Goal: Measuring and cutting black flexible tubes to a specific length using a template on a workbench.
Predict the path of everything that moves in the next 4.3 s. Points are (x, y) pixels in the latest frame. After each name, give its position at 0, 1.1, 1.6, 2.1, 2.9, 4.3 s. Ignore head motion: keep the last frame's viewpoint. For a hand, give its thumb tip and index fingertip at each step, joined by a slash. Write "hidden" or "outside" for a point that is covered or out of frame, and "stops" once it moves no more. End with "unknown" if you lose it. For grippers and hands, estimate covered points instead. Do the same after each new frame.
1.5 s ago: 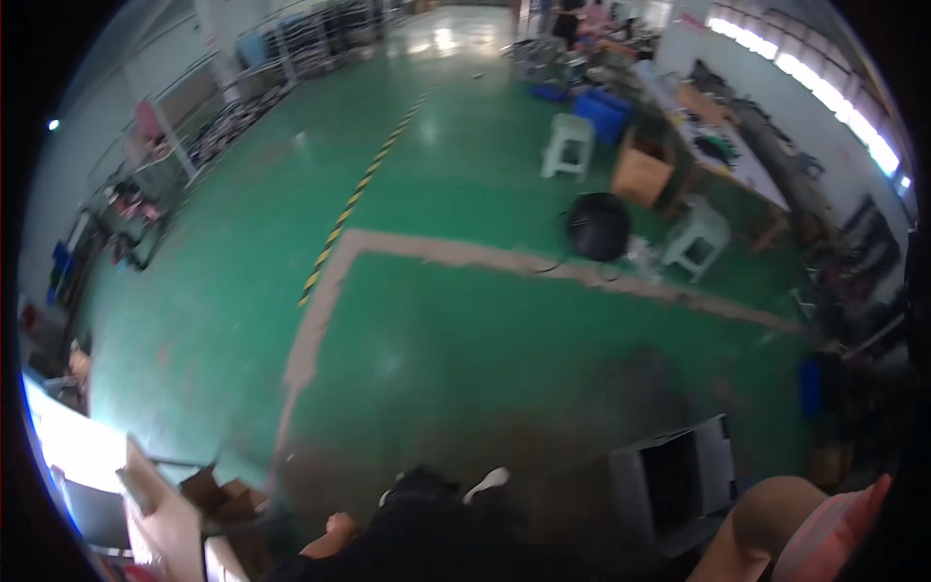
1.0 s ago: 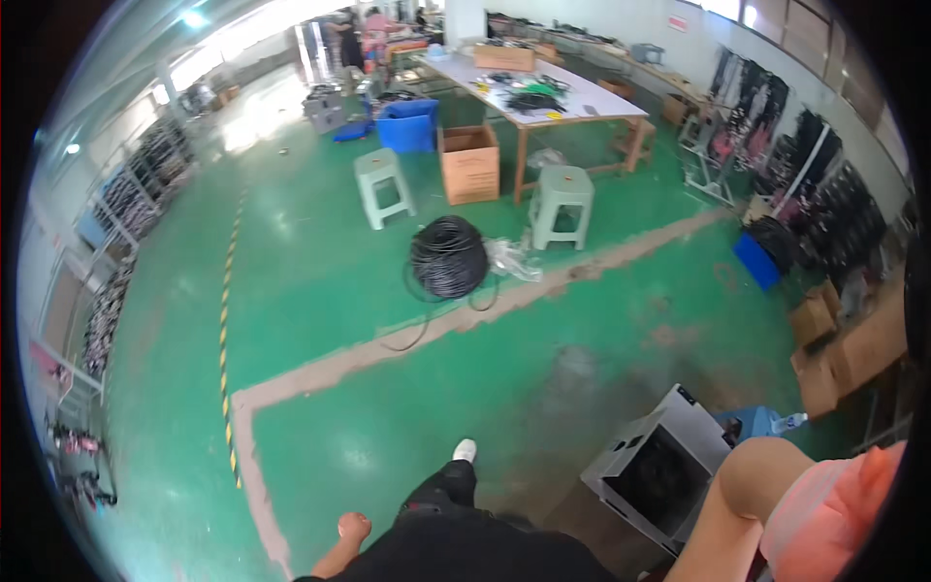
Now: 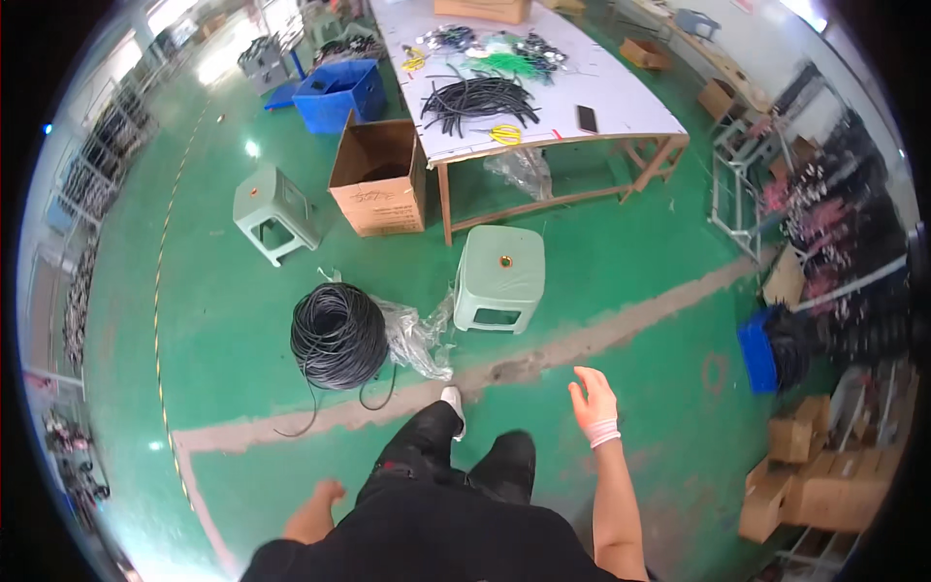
yellow-handled scissors: (502, 134) (502, 139) (518, 125) (497, 105) (428, 78) (409, 127)
bundle of cut black tubes: (480, 100) (480, 100) (478, 129) (519, 132) (378, 173) (378, 173)
left hand: (345, 486)/(341, 482) (481, 132)/(485, 100) (470, 91)/(448, 104) (492, 109)/(483, 116) (377, 126)/(367, 127) (364, 331)/(366, 335)
right hand: (574, 390)/(578, 375) (521, 161)/(511, 145) (504, 139)/(504, 141) (502, 121)/(503, 124) (436, 99)/(438, 100) (420, 121)/(422, 119)

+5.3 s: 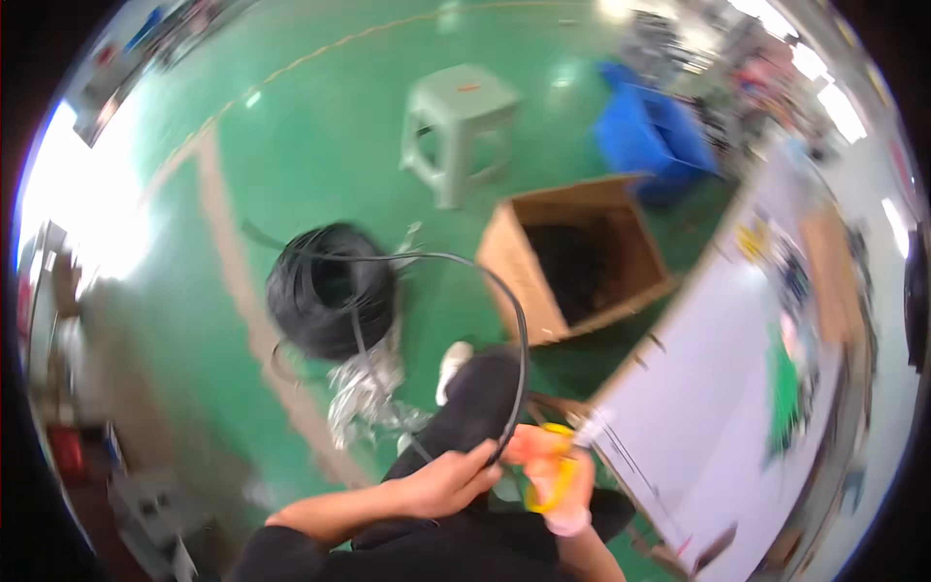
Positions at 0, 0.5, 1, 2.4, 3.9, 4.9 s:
yellow-handled scissors: (561, 458) (460, 554) (610, 555) (653, 574) (642, 572) (655, 572)
long black tubing from a coil: (516, 364) (484, 387) (655, 381) (567, 491) (531, 481) (571, 474)
left hand: (490, 473)/(498, 459) (560, 456)/(583, 475) (663, 502)/(671, 480) (598, 503)/(601, 497) (547, 449)/(548, 443) (562, 421)/(565, 411)
right hand: (554, 460)/(543, 432) (451, 557)/(465, 556) (597, 553)/(593, 533) (658, 558)/(655, 555) (648, 561)/(643, 558) (668, 565)/(665, 561)

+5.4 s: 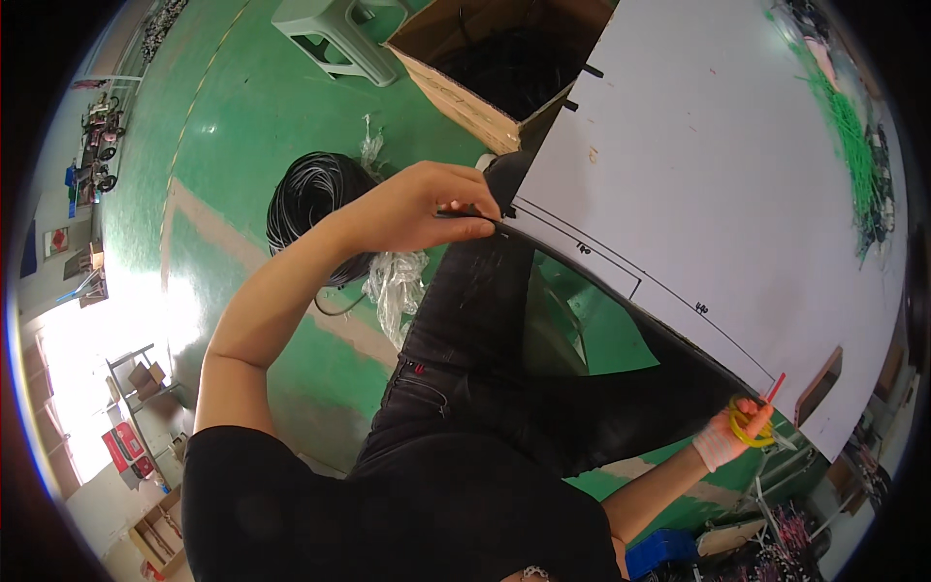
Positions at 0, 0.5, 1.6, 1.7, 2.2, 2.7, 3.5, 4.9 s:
yellow-handled scissors: (755, 426) (701, 337) (679, 282) (688, 290) (741, 406) (748, 425) stops
long black tubing from a coil: (618, 298) (570, 177) (600, 212) (612, 249) (647, 332) (672, 351) (668, 348) (615, 301)
cut black tube piece: hidden (716, 143) (735, 121) stops
left hand: (484, 235)/(488, 222) (553, 193)/(551, 209) (593, 223)/(588, 232) (596, 257)/(617, 251) (492, 283)/(504, 271) (457, 264)/(449, 255) (453, 256)/(439, 249) (487, 237)/(490, 226)
right hand: (771, 413)/(767, 407) (696, 383)/(669, 319) (637, 287)/(633, 298) (630, 284)/(626, 273) (735, 373)/(719, 363) (751, 398)/(742, 395) (746, 399)/(742, 393) (763, 408)/(755, 406)

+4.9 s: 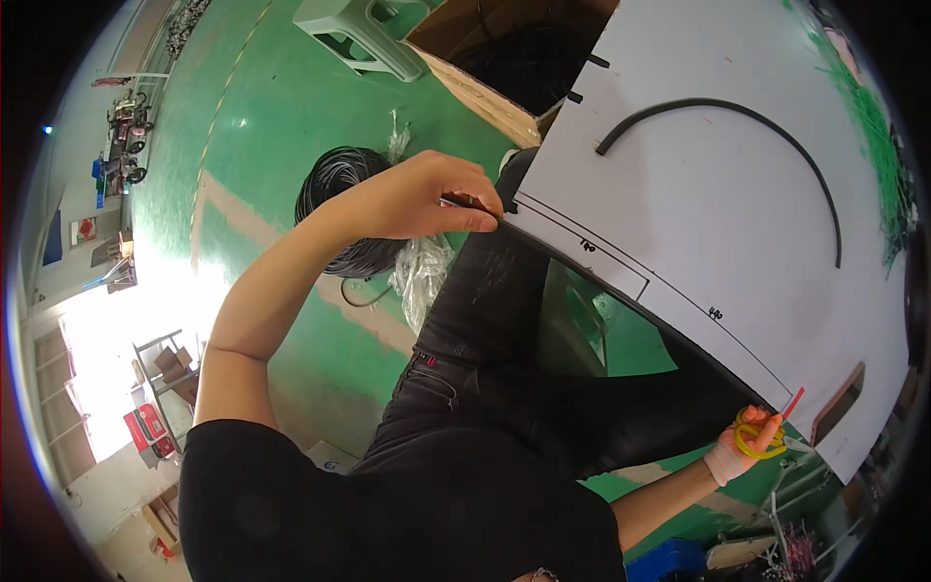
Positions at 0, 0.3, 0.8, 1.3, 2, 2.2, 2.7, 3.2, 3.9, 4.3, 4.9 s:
yellow-handled scissors: (764, 438) (769, 441) (771, 305) (643, 272) (691, 286) (684, 320) (755, 443) (760, 435) stops
long black tubing from a coil: (626, 298) (625, 298) (583, 160) (601, 170) (613, 259) (631, 287) (668, 360) (680, 353) (676, 353) stops
cut black tube piece: hidden hidden (733, 142) (747, 149) (759, 110) stops
left hand: (490, 229)/(494, 219) (490, 228)/(490, 219) (568, 172)/(562, 187) (595, 177)/(586, 193) (595, 255)/(621, 233) (605, 291)/(622, 266) (461, 277)/(453, 264) (455, 260)/(453, 252) (452, 265)/(449, 258) (452, 263)/(448, 256) (450, 251)/(445, 245)
right hand: (779, 420)/(771, 418) (785, 429)/(783, 424) (789, 328)/(747, 286) (614, 317)/(614, 299) (634, 278)/(626, 262) (640, 293)/(639, 279) (759, 416)/(754, 413) (767, 408)/(756, 405) stops

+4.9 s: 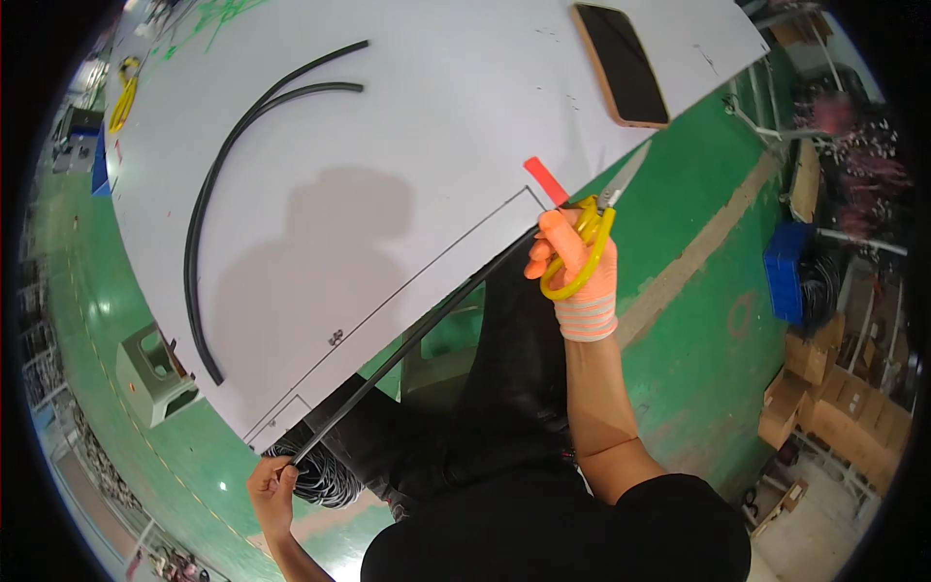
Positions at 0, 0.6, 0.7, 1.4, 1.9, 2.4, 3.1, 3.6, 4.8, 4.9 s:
yellow-handled scissors: (594, 226) (604, 215) (608, 212) (625, 216) (268, 390) (258, 404) (265, 365) (389, 377) (608, 242) (596, 234)
long black tubing from a coil: (416, 336) (347, 378) (351, 374) (341, 379) (210, 402) (212, 396) (231, 424) (309, 436) (418, 351) (416, 342)
cut black tube piece: hidden hidden hidden hidden (221, 188) (245, 163) (229, 148) stops
left hand: (290, 469)/(290, 467) (273, 458)/(270, 449) (271, 456)/(268, 448) (264, 458)/(263, 452) (214, 412)/(230, 408) (212, 405)/(229, 403) (229, 436)/(238, 416) (296, 472)/(297, 458) (292, 474)/(288, 465) (291, 472)/(286, 464)
right hand: (549, 216)/(548, 229) (585, 185)/(587, 197) (588, 184)/(590, 191) (601, 170)/(599, 178) (258, 427)/(289, 371) (258, 451)/(292, 407) (267, 410)/(288, 402) (353, 386)/(342, 370) (564, 234)/(565, 229) (552, 227)/(555, 221)

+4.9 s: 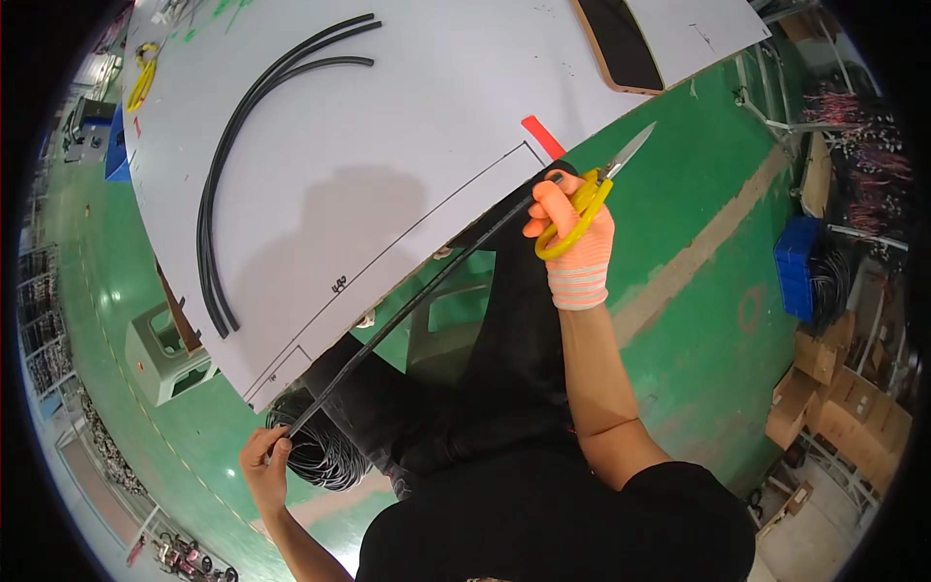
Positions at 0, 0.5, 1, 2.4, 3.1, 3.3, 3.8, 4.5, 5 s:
yellow-handled scissors: (591, 195) (590, 192) (596, 188) (625, 167) (282, 334) (265, 350) (267, 344) (336, 341) (595, 192)
long black tubing from a coil: (416, 301) (413, 292) (415, 294) (349, 333) (211, 348) (207, 356) (207, 357) (304, 380) (411, 303)
cut black tube piece: hidden hidden hidden hidden (264, 141) (261, 139) (261, 139) (228, 136) (228, 136)
left hand: (290, 440)/(286, 433) (284, 436)/(282, 429) (281, 433)/(280, 430) (267, 421)/(266, 414) (213, 359)/(230, 357) (205, 365)/(226, 363) (204, 365)/(225, 361) (299, 423)/(301, 400) (279, 437)/(281, 432)
right hand: (547, 188)/(550, 184) (550, 177)/(546, 180) (554, 175)/(549, 180) (610, 132)/(603, 133) (286, 378)/(312, 352) (268, 393)/(296, 364) (270, 376)/(292, 359) (301, 370)/(314, 357) (556, 185)/(558, 191)

